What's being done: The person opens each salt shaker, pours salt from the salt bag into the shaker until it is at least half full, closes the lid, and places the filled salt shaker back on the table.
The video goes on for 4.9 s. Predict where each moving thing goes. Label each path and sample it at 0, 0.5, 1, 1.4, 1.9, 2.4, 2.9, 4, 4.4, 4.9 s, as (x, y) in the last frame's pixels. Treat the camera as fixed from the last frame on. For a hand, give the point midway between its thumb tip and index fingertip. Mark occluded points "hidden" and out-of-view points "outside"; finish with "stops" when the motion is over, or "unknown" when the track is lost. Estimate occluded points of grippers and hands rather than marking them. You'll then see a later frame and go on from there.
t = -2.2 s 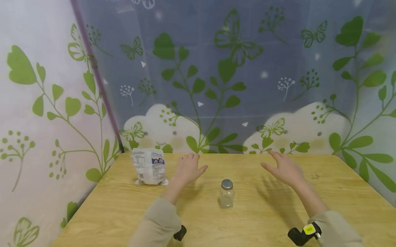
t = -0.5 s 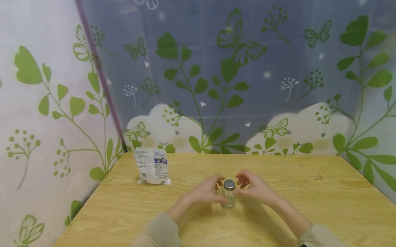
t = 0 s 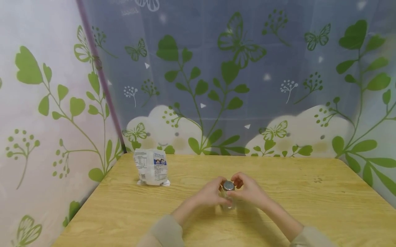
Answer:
left hand: (229, 190) (228, 194) (228, 196) stops

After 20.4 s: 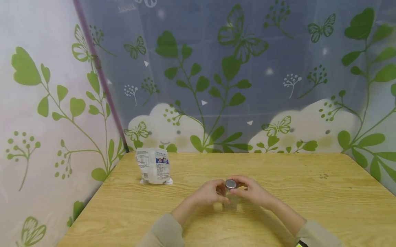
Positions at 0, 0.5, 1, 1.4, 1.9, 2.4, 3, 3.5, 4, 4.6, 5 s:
round metal salt shaker lid: (231, 184) (231, 184) (231, 184) (231, 184) (232, 183) (232, 183) (232, 182) (243, 178) (253, 185) (266, 191) (273, 197)
right hand: (227, 182) (227, 183) (227, 181) (228, 181) (227, 182) (227, 181) (228, 181) (237, 176) (246, 181) (257, 190) (263, 193)

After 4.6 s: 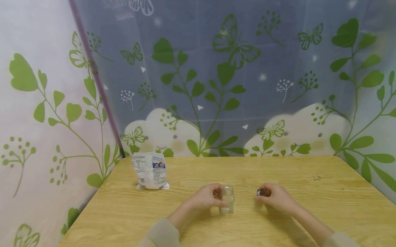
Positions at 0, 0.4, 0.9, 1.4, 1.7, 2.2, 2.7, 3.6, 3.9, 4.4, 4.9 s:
round metal salt shaker lid: (261, 193) (268, 198) (269, 201) stops
left hand: (225, 197) (225, 196) (225, 196) (225, 196) (225, 196) (220, 185) (207, 174) (166, 151) (158, 147) (157, 151) (157, 155)
right hand: (253, 192) (259, 196) (260, 200) (259, 201) (259, 201) (253, 186) (240, 168) (192, 167) (182, 164) (172, 160) (169, 169)

